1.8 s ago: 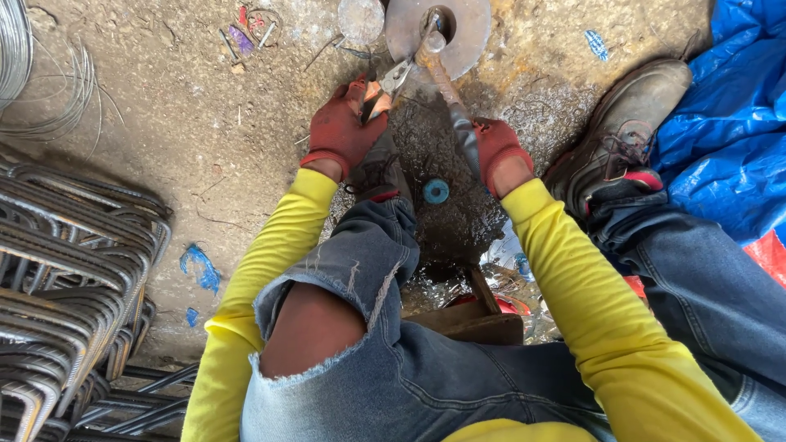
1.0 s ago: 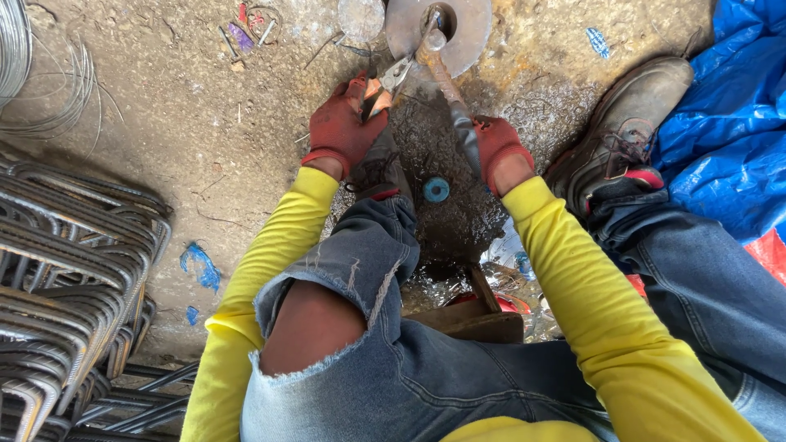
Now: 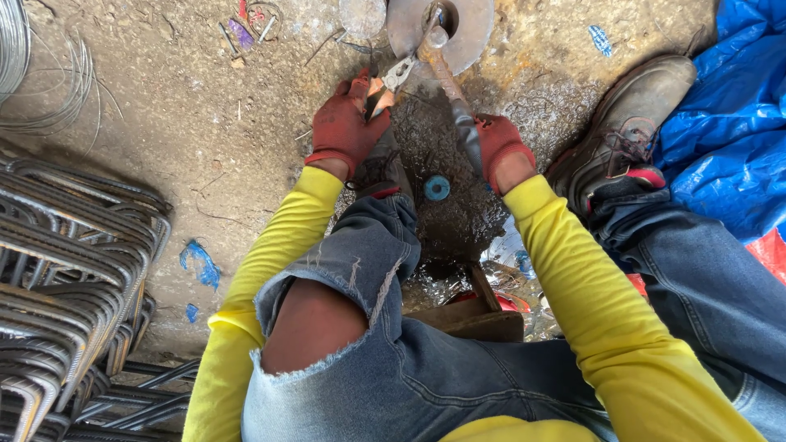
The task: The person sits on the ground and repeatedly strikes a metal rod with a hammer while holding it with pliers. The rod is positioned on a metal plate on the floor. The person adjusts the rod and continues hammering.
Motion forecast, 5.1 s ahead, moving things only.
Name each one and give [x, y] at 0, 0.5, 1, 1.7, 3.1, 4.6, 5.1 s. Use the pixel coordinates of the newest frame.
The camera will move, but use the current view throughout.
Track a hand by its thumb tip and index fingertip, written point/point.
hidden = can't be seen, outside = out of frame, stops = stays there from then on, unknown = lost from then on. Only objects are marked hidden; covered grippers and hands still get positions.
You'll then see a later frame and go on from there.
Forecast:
right hand: [463, 116]/[460, 120] [463, 133]/[464, 142] [470, 139]/[468, 137] [471, 129]/[469, 135] [463, 118]/[464, 127] [462, 128]/[462, 127] [456, 121]/[459, 130]

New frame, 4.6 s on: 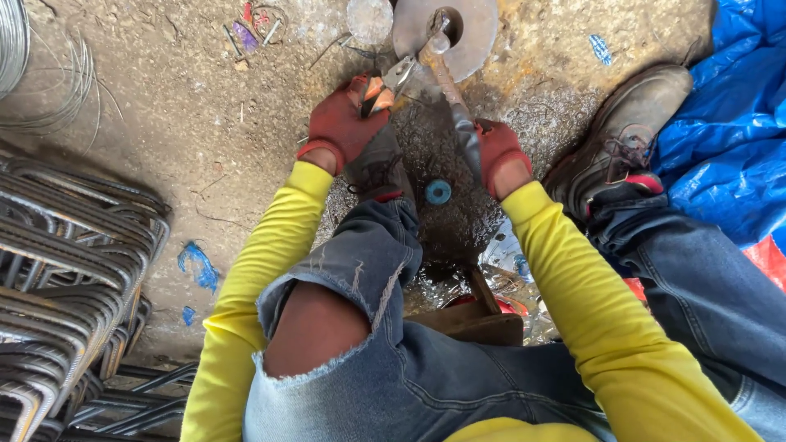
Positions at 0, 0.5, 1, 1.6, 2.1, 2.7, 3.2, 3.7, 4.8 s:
right hand: [464, 132]/[464, 131] [459, 125]/[461, 134] [463, 140]/[464, 150] [469, 124]/[470, 121] [464, 121]/[468, 123] [459, 128]/[470, 121] [451, 109]/[459, 131] [456, 118]/[465, 127] [454, 121]/[465, 145]

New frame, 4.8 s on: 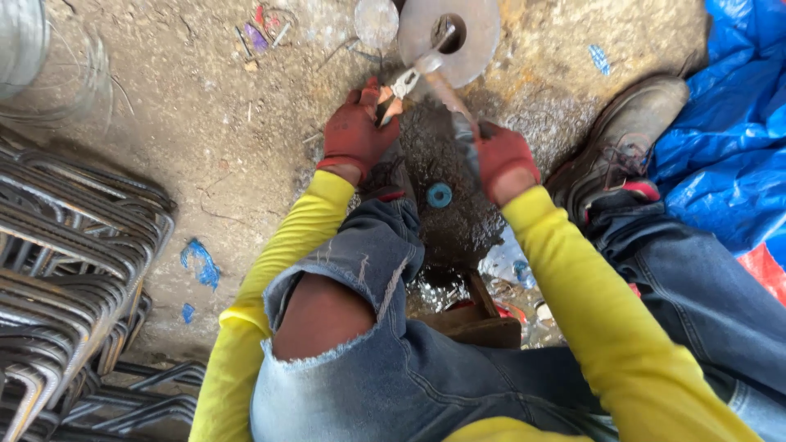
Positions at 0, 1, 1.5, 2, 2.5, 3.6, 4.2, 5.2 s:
right hand: [460, 124]/[470, 147] [471, 127]/[468, 129] [467, 119]/[467, 131] [465, 114]/[465, 140] [462, 108]/[465, 140] [461, 108]/[463, 141] [462, 119]/[462, 133] [457, 130]/[465, 135]

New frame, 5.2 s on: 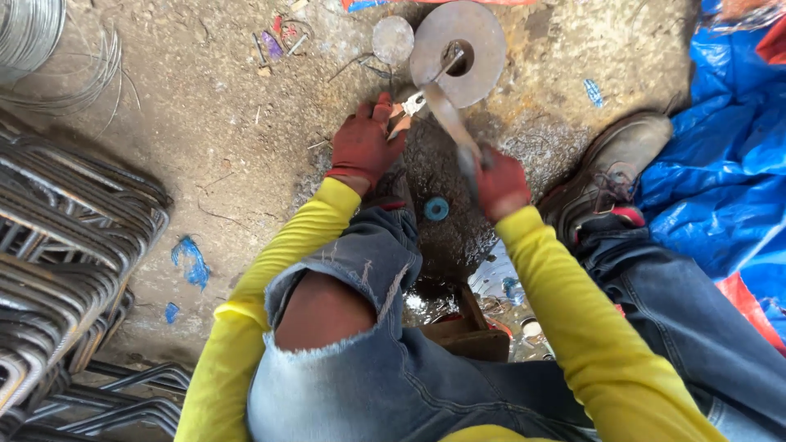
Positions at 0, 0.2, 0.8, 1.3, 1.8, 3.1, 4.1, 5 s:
hammer with taped handle: [458, 133] [466, 122] [488, 140] [490, 132] [488, 134] [469, 95] [435, 95] [438, 96]
orange-handled pliers: [405, 110] [404, 105] [327, 117] [398, 148] [397, 139] [386, 122] [373, 112] [371, 112]
thin metal rod: [436, 79] [439, 73] [401, 103] [401, 103] [400, 86] [384, 77] [370, 59] [369, 56]
left hand: [401, 137]/[382, 95] [404, 134]/[385, 94] [336, 137]/[307, 115] [392, 170]/[383, 141] [391, 160]/[383, 129] [380, 150]/[379, 112] [369, 129]/[364, 94] [370, 132]/[364, 100]
right hand: [460, 148]/[467, 154] [469, 165]/[473, 156] [477, 163]/[478, 183] [488, 150]/[486, 176] [493, 148]/[485, 175] [476, 116]/[451, 142] [444, 123]/[443, 136] [436, 114]/[439, 134]

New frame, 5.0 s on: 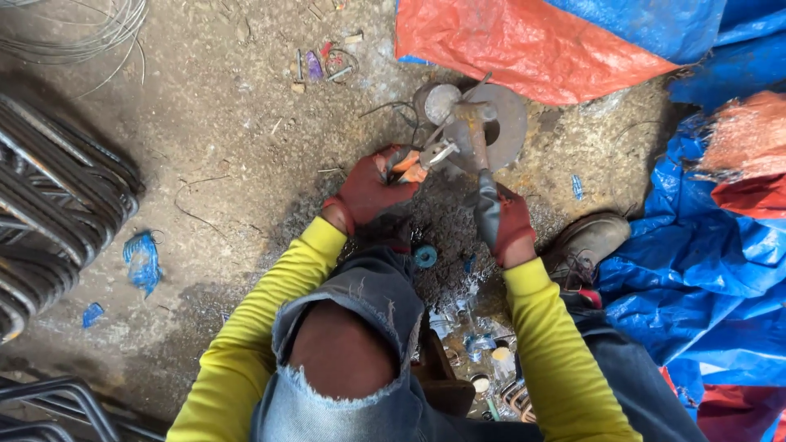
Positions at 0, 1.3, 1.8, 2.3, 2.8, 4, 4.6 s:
hammer with taped handle: [481, 161] [498, 184] [482, 175] [485, 175] [490, 176] [488, 183] [484, 183]
orange-handled pliers: [424, 160] [425, 169] [437, 179] [436, 150] [436, 149] [433, 184] [430, 173]
thin metal rod: [451, 115] [455, 137] [457, 146] [470, 136] [471, 136] [454, 147] [454, 139]
left hand: [421, 179]/[417, 146] [410, 192]/[417, 166] [424, 196]/[420, 167] [431, 172]/[419, 138] [437, 168]/[419, 137] [418, 193]/[421, 171] [415, 192]/[414, 168]
right hand: [478, 177]/[470, 194] [492, 219]/[493, 215] [481, 198]/[483, 200] [477, 195]/[477, 196] [484, 198]/[481, 201] [473, 209]/[475, 215] [485, 201]/[479, 212]

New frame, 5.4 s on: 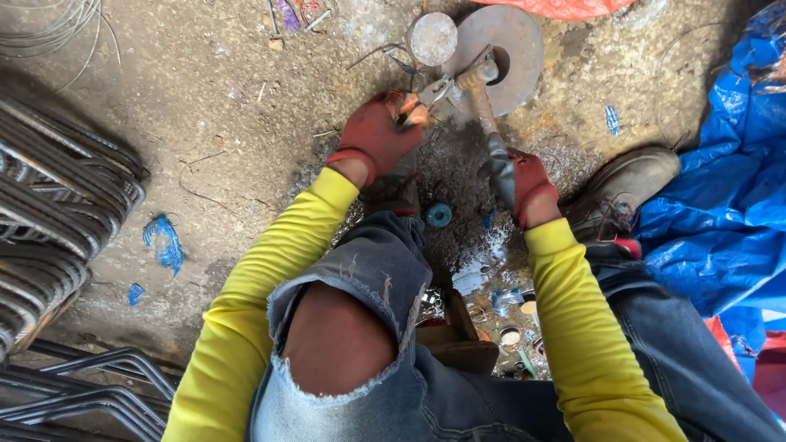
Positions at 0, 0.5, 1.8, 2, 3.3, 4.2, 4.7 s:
hammer with taped handle: [489, 126] [489, 128] [491, 123] [489, 125] [496, 163] [484, 128] [483, 129]
right hand: [491, 140]/[484, 165] [488, 152]/[484, 168] [489, 154]/[492, 153] [485, 155]/[486, 153] [505, 207]/[507, 214] [485, 158]/[488, 159] [485, 157]/[487, 160]

